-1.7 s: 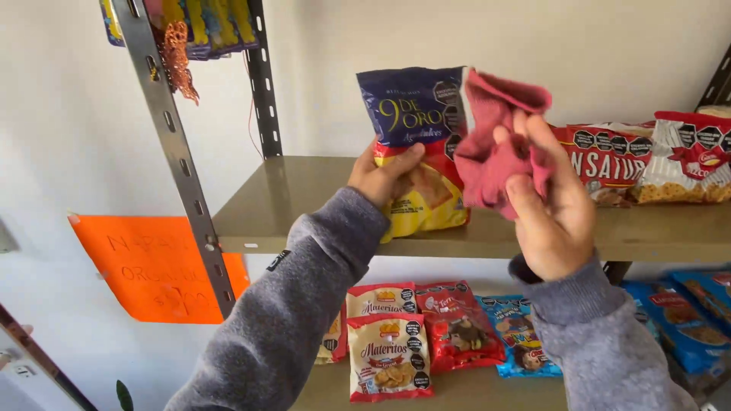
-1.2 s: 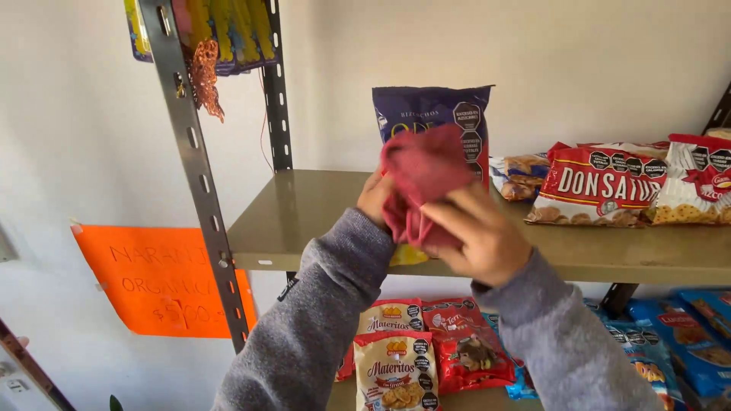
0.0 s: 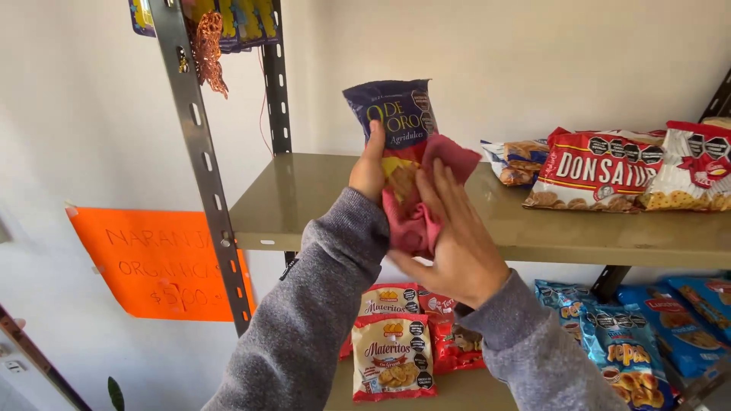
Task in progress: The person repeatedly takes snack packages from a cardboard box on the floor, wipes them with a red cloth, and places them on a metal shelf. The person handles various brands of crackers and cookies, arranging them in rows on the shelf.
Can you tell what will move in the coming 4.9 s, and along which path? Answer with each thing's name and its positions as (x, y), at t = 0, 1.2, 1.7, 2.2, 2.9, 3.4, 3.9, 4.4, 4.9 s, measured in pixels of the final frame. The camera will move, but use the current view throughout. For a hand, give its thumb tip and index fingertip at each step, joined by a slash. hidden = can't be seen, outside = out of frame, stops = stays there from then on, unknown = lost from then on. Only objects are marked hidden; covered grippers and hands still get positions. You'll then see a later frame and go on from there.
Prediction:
red cloth: (432, 194) (402, 180) (407, 119) (427, 219) (505, 203) (550, 222) (549, 226) (552, 226) (657, 297)
blue 9 de Oro biscuit bag: (396, 148) (420, 146) (420, 169) (402, 171) (439, 199) (438, 184) (450, 170) (459, 171) (475, 170)
left hand: (396, 109)/(403, 133) (393, 124)/(418, 116) (393, 128)/(408, 122) (375, 129)/(408, 161) (444, 177)/(436, 181) (459, 175)/(439, 159) (462, 158)/(438, 151) (468, 153)/(444, 144) (619, 315)/(613, 293)
right hand: (397, 247)/(413, 171) (408, 175)/(417, 102) (417, 127)/(427, 60) (407, 251)/(422, 188) (493, 220)/(489, 194) (545, 234)/(542, 205) (545, 238)/(545, 212) (546, 240)/(548, 214) (652, 289)/(655, 278)

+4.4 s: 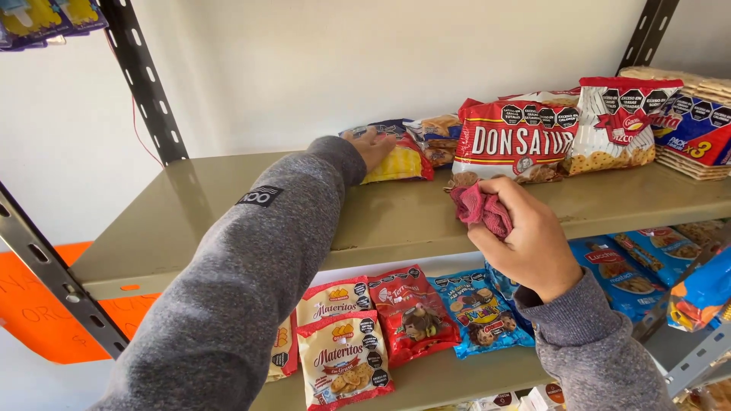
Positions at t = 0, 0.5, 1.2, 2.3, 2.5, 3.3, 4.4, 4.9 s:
red cloth: (481, 207) (587, 269) outside outside outside outside (460, 262) (291, 76)
blue 9 de Oro biscuit bag: hidden hidden outside outside outside outside (303, 96) (303, 124)
left hand: (395, 133)/(372, 124) (547, 305)/(541, 278) outside outside outside outside (300, 99)/(275, 86) (274, 82)/(291, 104)
right hand: (476, 223)/(475, 194) (582, 262)/(584, 250) outside outside outside outside (475, 262)/(464, 196) (346, 98)/outside

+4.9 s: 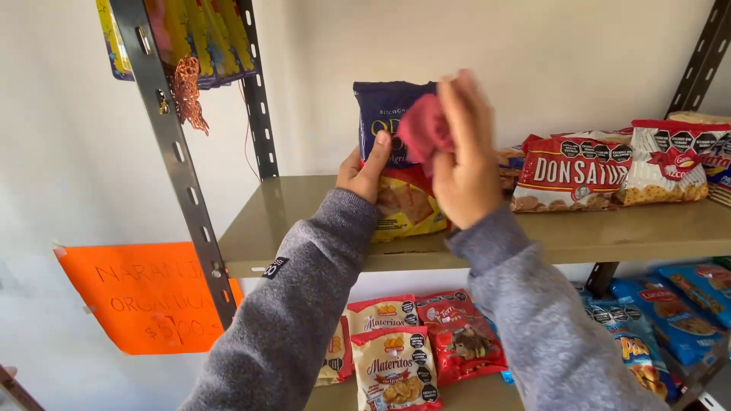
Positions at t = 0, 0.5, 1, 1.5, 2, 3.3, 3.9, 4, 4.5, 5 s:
red cloth: (424, 129) (418, 116) (426, 213) (459, 196) (385, 234) (385, 184) (448, 218) (459, 218) (467, 223) (468, 224)
blue 9 de Oro biscuit bag: (400, 160) (405, 165) (397, 152) (416, 167) (368, 153) (357, 159) (427, 122) (419, 134) (384, 191) (382, 179)
left hand: (396, 130)/(396, 145) (380, 133)/(394, 136) (365, 133)/(379, 129) (382, 131)/(388, 125) (414, 154)/(386, 133) (329, 129)/(364, 146) (410, 134)/(396, 139) (420, 149)/(408, 153) (396, 219)/(390, 182) (390, 200)/(398, 172)
right hand: (454, 144)/(451, 85) (417, 146)/(393, 98) (419, 245)/(399, 215) (414, 220)/(419, 195) (384, 256)/(391, 183) (377, 211)/(347, 169) (450, 215)/(427, 203) (465, 218)/(446, 208) (474, 225)/(453, 212) (475, 224)/(452, 215)

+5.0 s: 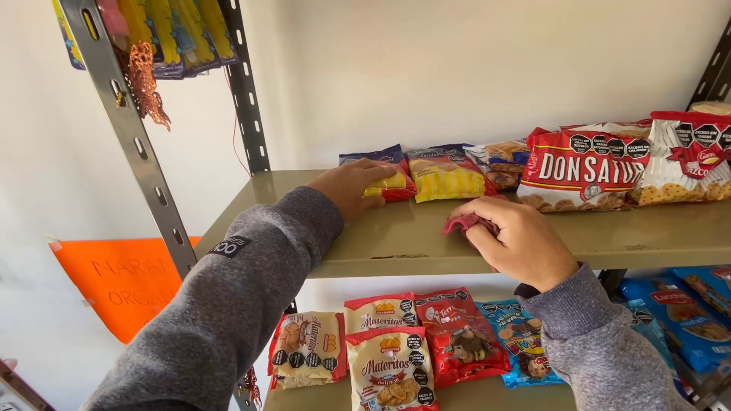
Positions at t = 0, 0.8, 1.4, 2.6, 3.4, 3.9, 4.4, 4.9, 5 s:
red cloth: (467, 224) (647, 344) outside hidden outside outside outside outside outside
blue 9 de Oro biscuit bag: (378, 175) (348, 167) stops
blue 9 de Oro biscuit bag: hidden hidden outside outside outside outside outside (524, 408) (501, 389)
left hand: (387, 196)/(396, 166) (572, 357)/(544, 354) outside outside outside outside outside (538, 407)/(527, 387) (506, 385)/(497, 358)
right hand: (475, 225)/(451, 214) (663, 320)/(630, 324) outside outside outside outside outside outside/(537, 391) (516, 400)/(512, 366)

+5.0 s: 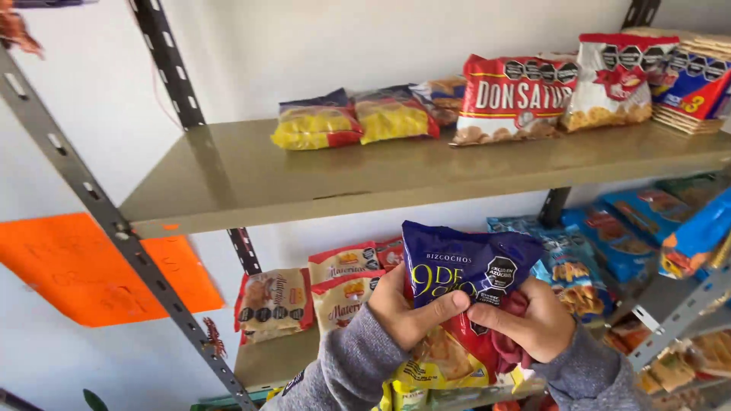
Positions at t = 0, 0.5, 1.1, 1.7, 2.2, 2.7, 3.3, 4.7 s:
red cloth: (511, 331) (471, 207) (306, 121) (299, 140) (376, 111) (332, 156) (261, 132) (398, 126)
blue 9 de Oro biscuit bag: (459, 303) (331, 110) (304, 93) (289, 98) (301, 88) (282, 78) (246, 101) (336, 50)
left hand: (461, 295)/(455, 277) (325, 87)/(328, 91) (282, 60)/(296, 54) (264, 67)/(278, 66) (280, 33)/(302, 53) (299, 57)/(257, 43) (224, 77)/(263, 79) (331, 14)/(315, 12)
right hand: (472, 311)/(469, 286) (500, 163)/(480, 160) (329, 131)/(291, 75) (318, 154)/(271, 103) (380, 94)/(368, 132) (320, 157)/(320, 103) (307, 145)/(277, 127) (382, 41)/(382, 78)

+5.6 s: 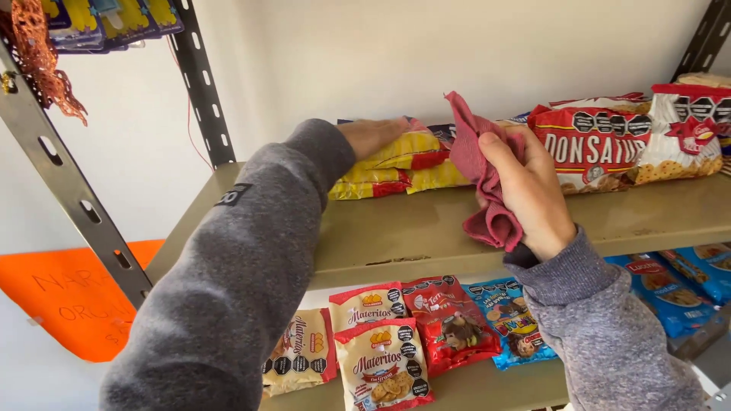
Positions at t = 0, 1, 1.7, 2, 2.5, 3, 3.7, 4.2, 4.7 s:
red cloth: (484, 177) outside outside outside outside outside outside (496, 235) (477, 189)
blue 9 de Oro biscuit bag: (397, 145) hidden hidden hidden hidden hidden (339, 131) (339, 131) hidden
blue 9 de Oro biscuit bag: hidden hidden outside outside outside outside (642, 385) (455, 148) (388, 130)
left hand: (412, 115)/(402, 124) outside outside outside outside outside (649, 372)/(596, 314) (479, 136)/(450, 110) (396, 94)/(384, 87)
right hand: (482, 135)/(483, 139) outside outside outside outside outside outside/(639, 400) (468, 194)/(480, 171) (454, 172)/(476, 121)

